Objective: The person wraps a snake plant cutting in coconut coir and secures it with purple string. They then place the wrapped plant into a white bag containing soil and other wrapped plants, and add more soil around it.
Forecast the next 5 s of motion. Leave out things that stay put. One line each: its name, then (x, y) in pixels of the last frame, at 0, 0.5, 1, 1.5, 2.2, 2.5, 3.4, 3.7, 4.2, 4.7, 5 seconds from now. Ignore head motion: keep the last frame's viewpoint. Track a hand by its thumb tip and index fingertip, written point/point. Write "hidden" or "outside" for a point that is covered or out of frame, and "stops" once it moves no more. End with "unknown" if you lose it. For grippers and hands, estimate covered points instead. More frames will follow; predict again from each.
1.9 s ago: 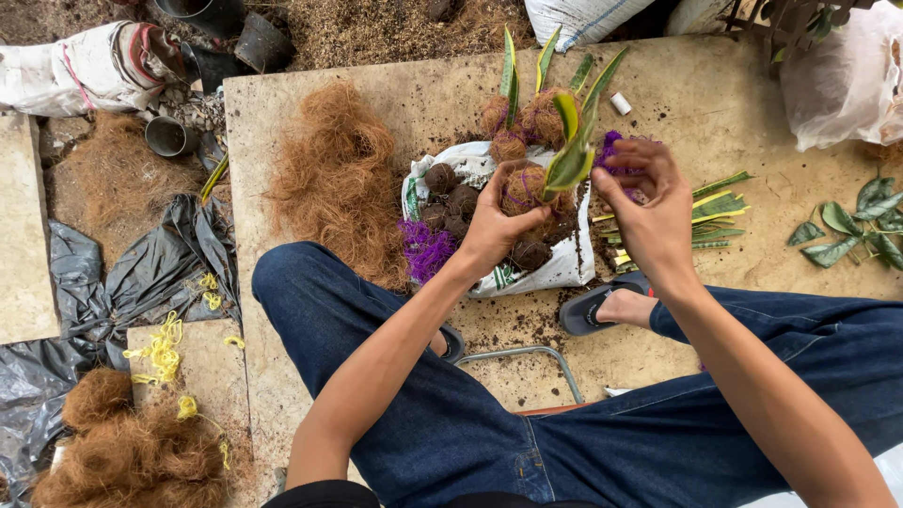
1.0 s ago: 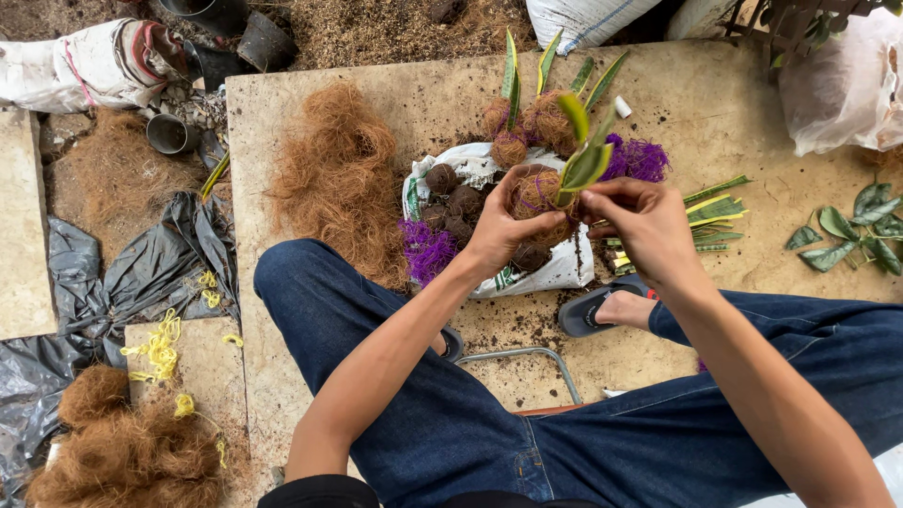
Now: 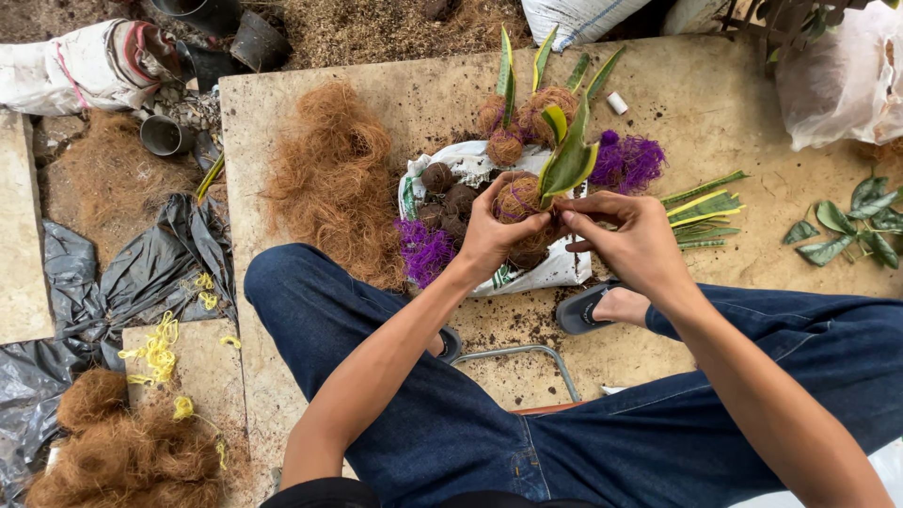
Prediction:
snake plant cutting in a coir ball tied with purple string: (526, 198) (530, 201) (532, 204) (532, 202) (529, 210) (532, 206) (522, 223) (525, 227) (530, 213) (528, 147) (532, 151)
left hand: (546, 219)/(534, 181) (547, 227)/(533, 181) (544, 232)/(531, 185) (546, 226)/(528, 183) (541, 237)/(528, 191) (540, 227)/(524, 192) (532, 225)/(524, 232) (530, 211)/(521, 221) (532, 227)/(508, 208) (541, 161)/(526, 136) (540, 154)/(537, 122)
right hand: (569, 217)/(561, 204) (563, 221)/(562, 209) (564, 221)/(564, 207) (555, 210)/(567, 202) (561, 219)/(564, 208) (555, 220)/(570, 193) (544, 212)/(517, 220) (541, 197)/(511, 214) (552, 191)/(527, 200) (542, 140)/(536, 140) (539, 151)/(545, 139)

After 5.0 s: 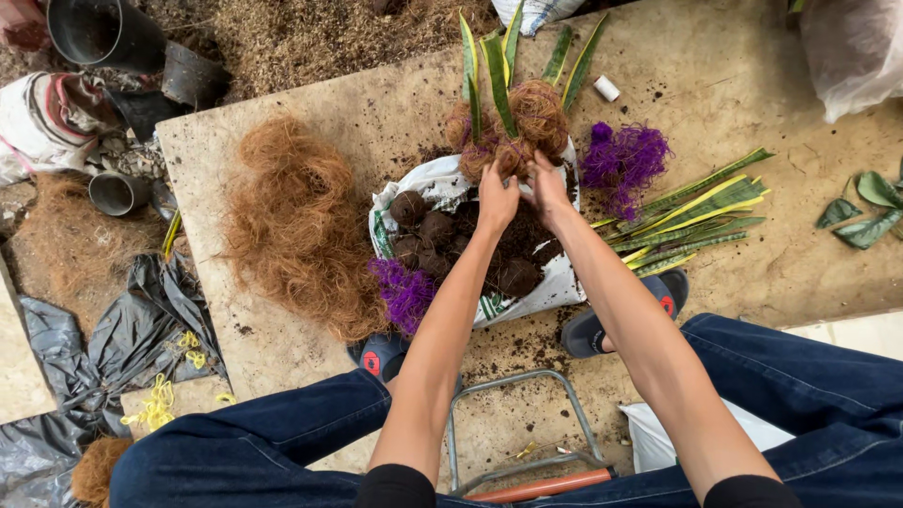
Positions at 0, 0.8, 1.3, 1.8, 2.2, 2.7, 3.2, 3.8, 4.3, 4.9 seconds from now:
dark hand-packed soil ball: hidden hidden hidden hidden hidden (497, 239) (513, 221) (525, 220) (530, 212) (520, 213)
left hand: (523, 158)/(515, 120) (528, 164)/(519, 118) (502, 285)/(509, 233) (487, 255)/(511, 230) (493, 272)/(495, 233) (513, 258)/(496, 190) (503, 205)/(504, 186) (534, 220)/(531, 198) (547, 205)/(542, 199) (497, 177)/(498, 179)
right hand: (524, 147)/(531, 129) (538, 184)/(526, 184) (511, 234)/(513, 227) (503, 241)/(505, 235) (508, 227)/(508, 226) (506, 184)/(488, 224) (527, 158)/(507, 179) (546, 172)/(509, 195) (540, 171)/(511, 184) (540, 175)/(511, 191)

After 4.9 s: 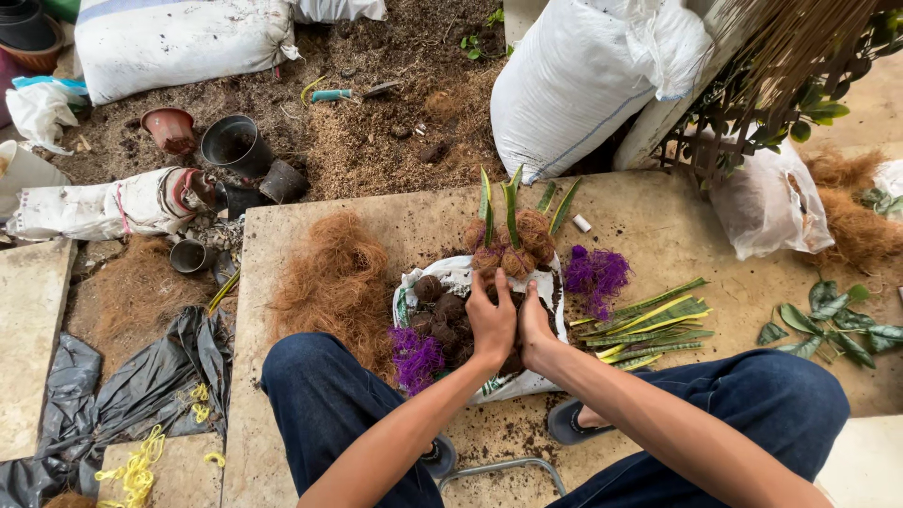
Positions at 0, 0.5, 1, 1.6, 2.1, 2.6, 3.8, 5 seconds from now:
dark hand-packed soil ball: (516, 305) (521, 306) (513, 302) (514, 302) (512, 297) (498, 308) (492, 317) (498, 305)
left hand: (501, 271)/(501, 276) (513, 273)/(515, 280) (500, 271)/(504, 286) (502, 267)/(478, 276) (509, 268)/(496, 282) (488, 279)/(488, 300) (483, 293)/(476, 299) (480, 279)/(485, 283)
right hand: (533, 276)/(509, 292) (533, 274)/(510, 288) (519, 270)/(496, 289) (532, 276)/(512, 303) (517, 275)/(504, 313) (497, 279)/(506, 310) (490, 297)/(506, 302) (514, 273)/(521, 272)

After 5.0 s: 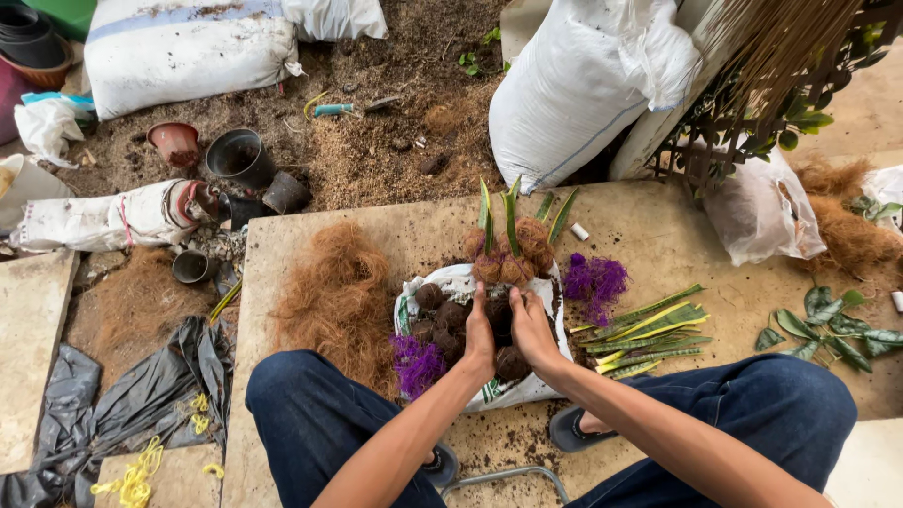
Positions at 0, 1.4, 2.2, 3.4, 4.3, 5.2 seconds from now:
dark hand-packed soil ball: (498, 313) (521, 312) (513, 307) (526, 324) (522, 313) (515, 307)
left hand: (480, 287)/(485, 292) (507, 295)/(511, 283) (517, 291)/(507, 286) (521, 284)/(526, 283) (516, 287)/(520, 290) (504, 280)/(498, 286)
right hand: (514, 281)/(521, 280) (529, 276)/(496, 297) (525, 286)/(500, 294) (537, 282)/(504, 299) (535, 279)/(503, 294) (529, 292)/(503, 309)

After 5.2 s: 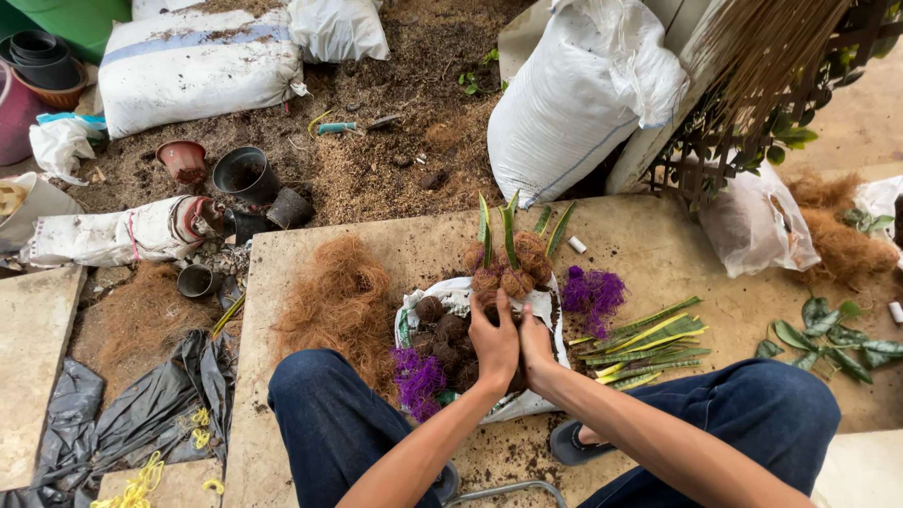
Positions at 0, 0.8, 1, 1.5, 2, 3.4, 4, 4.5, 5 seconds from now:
dark hand-packed soil ball: (515, 319) (512, 317) (513, 316) (502, 321) (510, 324) (496, 323) (499, 326) (504, 322) (500, 319)
left hand: (503, 291)/(497, 297) (499, 289)/(503, 299) (496, 287)/(500, 295) (482, 283)/(492, 297) (497, 281)/(505, 312) (466, 283)/(484, 305) (463, 286)/(488, 310) (472, 290)/(501, 321) (461, 286)/(488, 322)
right hand: (529, 304)/(503, 321) (525, 297)/(500, 318) (526, 292)/(503, 321) (511, 299)/(512, 320) (522, 295)/(493, 328) (495, 297)/(510, 308) (504, 301)/(511, 317) (500, 289)/(511, 316) (515, 291)/(516, 305)

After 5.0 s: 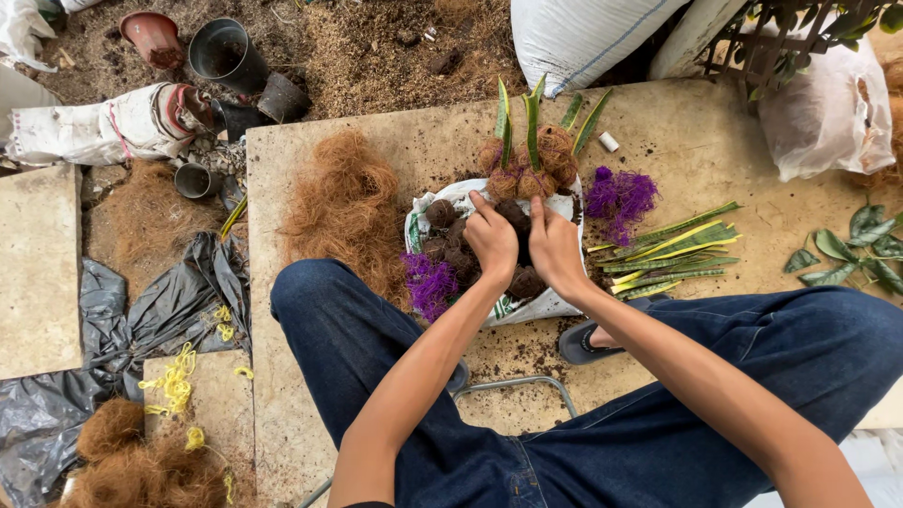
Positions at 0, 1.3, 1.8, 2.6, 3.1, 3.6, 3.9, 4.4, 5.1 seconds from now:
dark hand-packed soil ball: (516, 226) (525, 222) (535, 220) (526, 226) (526, 225) (510, 229) (514, 227) (496, 217) (500, 218)
left hand: (476, 190)/(503, 229) (482, 187)/(510, 226) (509, 194)/(524, 218) (493, 183)/(511, 218) (501, 175)/(513, 218) (466, 194)/(490, 220) (479, 180)/(493, 217) (449, 202)/(480, 230) (462, 177)/(478, 222)
right hand: (534, 196)/(534, 211) (540, 174)/(542, 200) (546, 164)/(552, 198) (509, 199)/(526, 196) (526, 176)/(536, 209) (511, 207)/(518, 219) (500, 221)/(505, 222) (499, 228)/(519, 218) (504, 247)/(513, 223)

